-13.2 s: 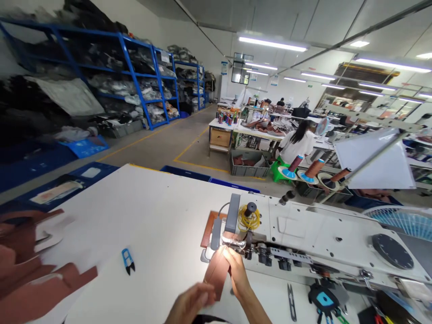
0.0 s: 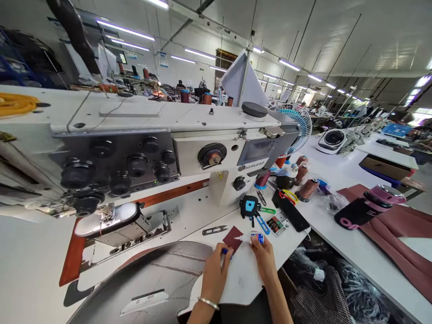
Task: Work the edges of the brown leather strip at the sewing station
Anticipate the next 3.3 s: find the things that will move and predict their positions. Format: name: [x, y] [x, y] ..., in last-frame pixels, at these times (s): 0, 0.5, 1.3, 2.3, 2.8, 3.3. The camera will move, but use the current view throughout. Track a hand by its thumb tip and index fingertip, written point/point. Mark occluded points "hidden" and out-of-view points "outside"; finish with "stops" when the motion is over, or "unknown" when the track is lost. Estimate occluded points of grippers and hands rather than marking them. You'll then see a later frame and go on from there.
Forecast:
small white glue bottle: [254, 238] [248, 233] [248, 234] [245, 270] [231, 274] [229, 257]
blue bottle cap: [224, 251] [227, 256] [227, 256] [218, 248] [220, 248] [217, 242]
left hand: [231, 250]/[230, 253] [232, 255]/[232, 257] [232, 255]/[232, 257] [221, 243]/[218, 246] [229, 246]/[221, 252] [226, 238]/[215, 249]
right hand: [253, 236]/[253, 237] [243, 229]/[246, 235] [242, 230]/[245, 235] [242, 265]/[244, 266] [228, 276]/[227, 268] [227, 264]/[230, 251]

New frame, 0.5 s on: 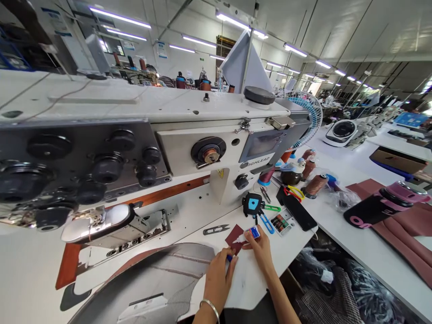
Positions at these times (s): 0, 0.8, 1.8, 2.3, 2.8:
small white glue bottle: [252, 234] [252, 234] [248, 275] [234, 278] [231, 260]
blue bottle cap: [229, 257] [229, 258] [218, 252] [221, 252] [217, 246]
left hand: [234, 257]/[234, 258] [234, 257]/[234, 258] [222, 248]/[219, 249] [230, 251]/[222, 256] [227, 242]/[216, 252]
right hand: [245, 230]/[249, 235] [245, 231]/[248, 235] [245, 271]/[247, 270] [230, 282]/[228, 272] [229, 268]/[232, 254]

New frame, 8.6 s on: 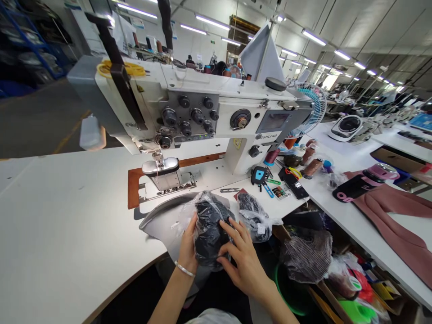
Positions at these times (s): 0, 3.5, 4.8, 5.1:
clear plastic bag of black parts: [211, 229] [164, 298] outside outside
knotted plastic bag of black parts: [254, 217] [172, 242] [107, 250] [126, 243]
left hand: [199, 213]/[210, 210] outside/[172, 303] [62, 255]/outside [96, 241]/[83, 220]
right hand: [223, 256]/[220, 257] [169, 216]/[168, 212] [110, 230]/[108, 225] [123, 216]/[119, 214]

